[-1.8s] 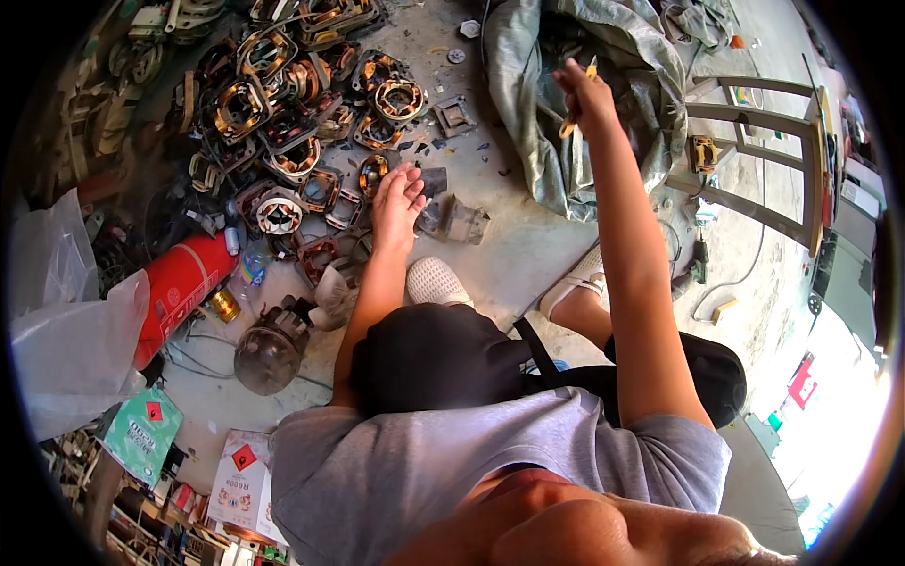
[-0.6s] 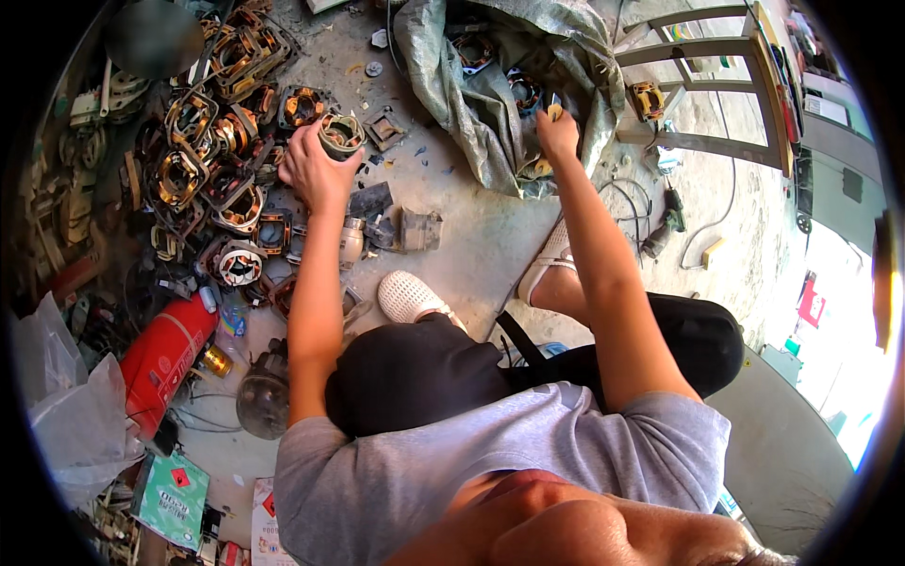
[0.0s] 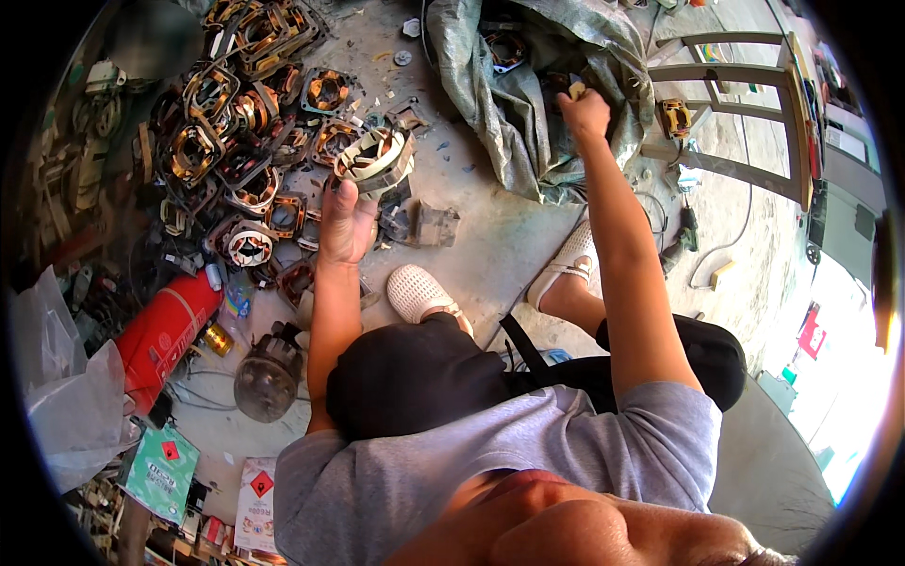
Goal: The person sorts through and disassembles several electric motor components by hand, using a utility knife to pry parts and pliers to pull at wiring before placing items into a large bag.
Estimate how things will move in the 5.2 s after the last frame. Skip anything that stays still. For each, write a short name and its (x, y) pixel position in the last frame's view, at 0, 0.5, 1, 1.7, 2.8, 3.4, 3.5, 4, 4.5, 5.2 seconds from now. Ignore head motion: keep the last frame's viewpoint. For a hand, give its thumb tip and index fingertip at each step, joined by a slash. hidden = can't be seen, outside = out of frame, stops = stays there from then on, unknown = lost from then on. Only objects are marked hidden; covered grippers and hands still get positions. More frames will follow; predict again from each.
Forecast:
yellow utility knife: (577, 89) (548, 147) (479, 157) (415, 156) (412, 163) (415, 172) (414, 173) (414, 169) (407, 163) (410, 183)
copper-wound stator with round pale rim: (376, 160) (376, 159) (366, 176) (362, 162) (360, 171) (363, 173) (361, 174) (362, 174) (360, 172) (359, 186)
dark copper-wound stator: (557, 88) (512, 165) (455, 236) stops
left hand: (344, 185)/(361, 142) (367, 183)/(359, 127) (321, 168)/(346, 124) (352, 170)/(373, 145) (366, 182)/(369, 141) (360, 186)/(378, 147) (359, 184)/(375, 144) (368, 188)/(369, 149) (368, 186)/(373, 146) (344, 193)/(373, 158)
right hand: (559, 95)/(578, 98) (536, 162)/(544, 152) (462, 168)/(473, 164) (422, 167)/(425, 156) (413, 175)/(416, 159) (414, 187)/(414, 168) (413, 188)/(414, 170) (415, 183)/(416, 167) (408, 177)/(417, 176) (406, 194)/(407, 188)

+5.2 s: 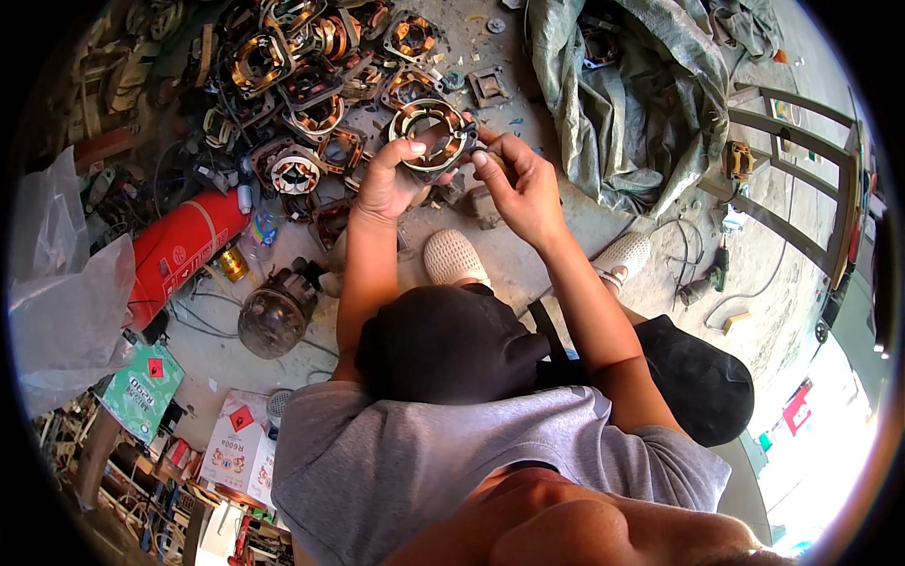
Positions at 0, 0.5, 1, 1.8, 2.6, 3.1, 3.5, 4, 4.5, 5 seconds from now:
yellow utility knife: (482, 147) (483, 147) (483, 149) (483, 148) (496, 152) stops
copper-wound stator with round pale rim: (430, 137) (433, 137) (433, 138) (435, 136) (442, 139) (446, 141) stops
left hand: (414, 141)/(448, 113) (426, 141)/(447, 121) (430, 146)/(445, 119) (439, 150)/(441, 111) (446, 155)/(446, 112) stops
right hand: (477, 157)/(477, 152) (477, 158)/(484, 148) (474, 163)/(485, 154) (477, 159)/(492, 159) (487, 160)/(502, 155) (489, 164)/(502, 158) (494, 162)/(509, 162) (494, 156)/(509, 156) (495, 157)/(512, 156) (492, 167)/(511, 166)

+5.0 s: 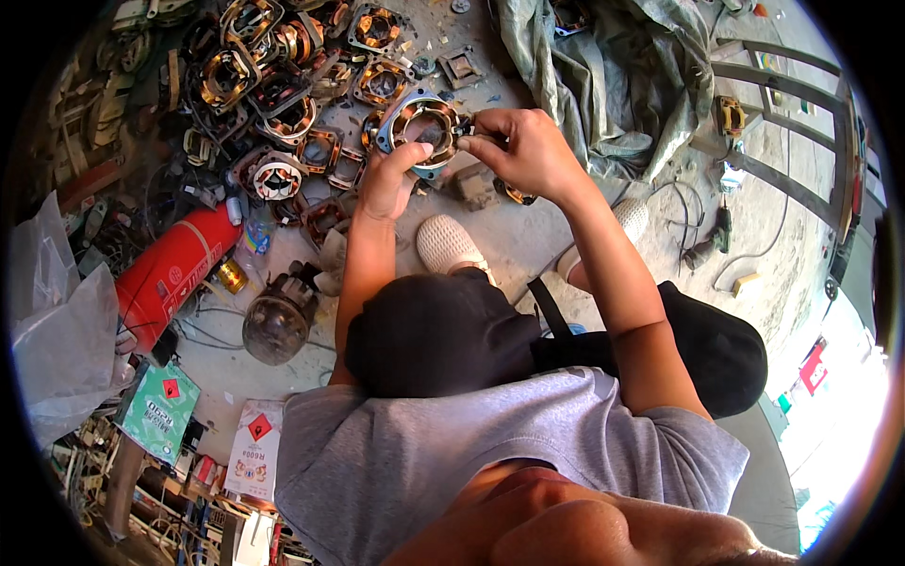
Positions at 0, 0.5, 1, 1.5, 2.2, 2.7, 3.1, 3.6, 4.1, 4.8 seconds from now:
yellow utility knife: (478, 132) (472, 128) (467, 134) (466, 136) (468, 139) (467, 139) (467, 142) (580, 149) (574, 150) hidden
copper-wound stator with round pale rim: (421, 132) (415, 142) (406, 148) (410, 146) (418, 145) (424, 145) (428, 144) (530, 162) (527, 185) (527, 185)
left hand: (423, 146)/(431, 108) (401, 139)/(441, 117) (400, 147)/(439, 124) (407, 153)/(432, 124) (413, 154)/(429, 126) (412, 151)/(434, 128) (408, 150)/(439, 136) (513, 181)/(493, 143) (531, 182)/(522, 154) (348, 120)/(338, 92)
right hand: (468, 148)/(489, 144) (468, 137)/(487, 152) (465, 146)/(481, 158) (464, 151)/(481, 160) (462, 150)/(482, 163) (462, 148)/(485, 163) (465, 150)/(487, 165) (554, 82)/(548, 97) (549, 84)/(548, 104) (447, 92)/(481, 61)

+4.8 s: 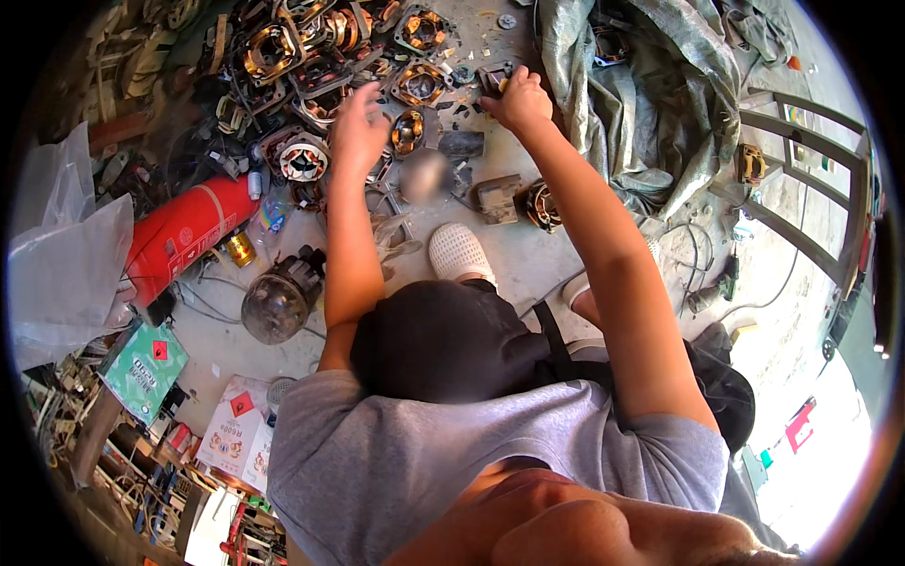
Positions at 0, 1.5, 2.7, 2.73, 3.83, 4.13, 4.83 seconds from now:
yellow utility knife: hidden (530, 175) (493, 145) (493, 146) (485, 153) (489, 147) (486, 142)
square stator with golden coils: (407, 133) (424, 106) (424, 123) (424, 124) (413, 129) stops
small square gray metal frame: (495, 81) (505, 122) stops
left hand: (383, 114)/(378, 85) (391, 100)/(417, 84) (369, 110)/(402, 80) (369, 111)/(402, 80) (352, 126)/(403, 92) (357, 127)/(410, 95) (364, 121)/(423, 94)
right hand: (482, 103)/(519, 78) (537, 129)/(513, 136) (464, 145)/(480, 145) (464, 147)/(480, 146) (456, 150)/(472, 149) (462, 142)/(474, 140) (469, 136)/(481, 144)

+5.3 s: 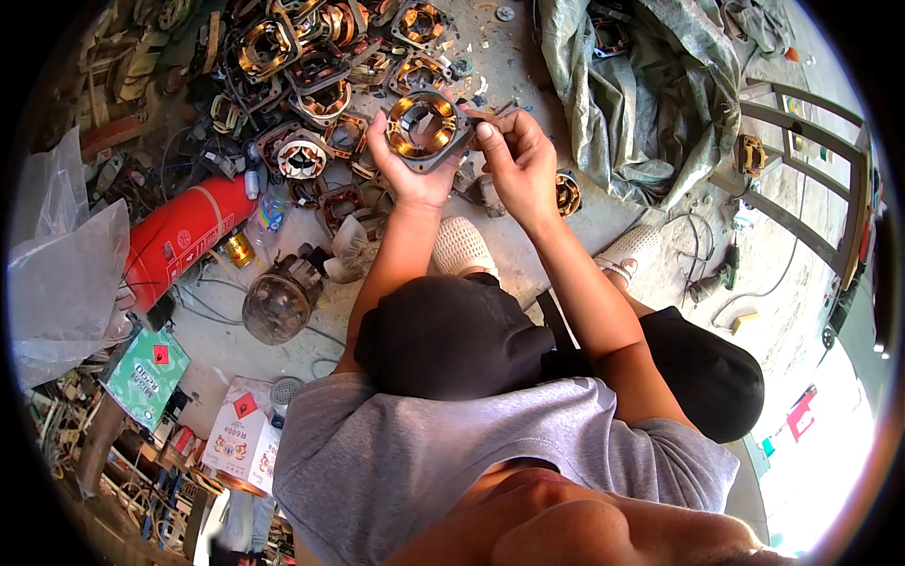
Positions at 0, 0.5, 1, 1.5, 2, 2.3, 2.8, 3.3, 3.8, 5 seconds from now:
yellow utility knife: (496, 133) (502, 133) (504, 135) (598, 144) (595, 141) (595, 139) (564, 157) (549, 152) (539, 153) (469, 126)
square stator with golden coils: (424, 129) (430, 133) (437, 132) (517, 142) (540, 146) (514, 158) (514, 158) (514, 158) (514, 158) hidden
thin square stator with copper coils: (419, 75) (419, 75) (419, 75) (419, 75) (419, 75) (419, 75) (428, 84) (508, 119) (484, 124) (405, 114)
left hand: (373, 114)/(432, 91) (379, 116)/(435, 95) (383, 114)/(435, 97) (497, 114)/(498, 115) (558, 151)/(537, 129) (503, 119)/(470, 91) (445, 103)/(400, 74) (494, 151)/(464, 70) (496, 158)/(458, 74) (367, 95)/(404, 66)
right hand: (481, 130)/(490, 140) (488, 129)/(492, 141) (491, 126)/(495, 139) (613, 85)/(607, 94) (613, 89)/(605, 100) (610, 89)/(603, 101) (569, 100)/(561, 111) (538, 98)/(534, 109) (532, 97)/(525, 107) (468, 138)/(476, 135)

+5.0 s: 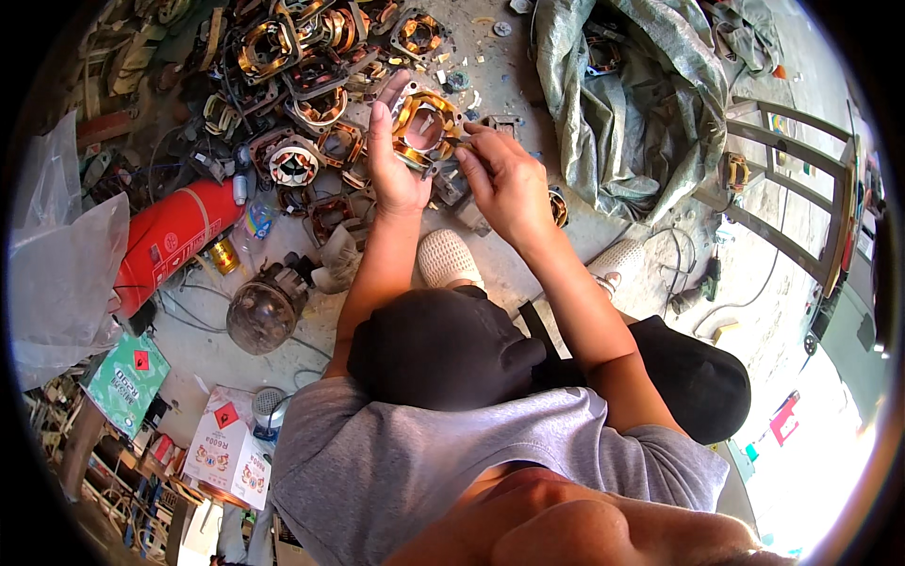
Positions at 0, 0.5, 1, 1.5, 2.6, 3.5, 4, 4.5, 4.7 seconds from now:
yellow utility knife: (465, 140) (463, 142) (466, 141) (464, 145) (468, 126) (484, 184) stops
left hand: (367, 104)/(404, 77) (373, 103)/(415, 79) (375, 105)/(413, 81) (375, 105)/(412, 79) (364, 114)/(399, 86) (376, 109)/(417, 91) (381, 110)/(419, 94) (384, 112)/(418, 101) (386, 113)/(420, 103)
right hand: (464, 153)/(472, 150) (466, 154)/(478, 154) (465, 156)/(479, 157) (463, 157)/(475, 153) (466, 135)/(467, 125) (452, 158)/(456, 144) (448, 159)/(455, 146) (446, 165)/(451, 155) (447, 167)/(455, 161)

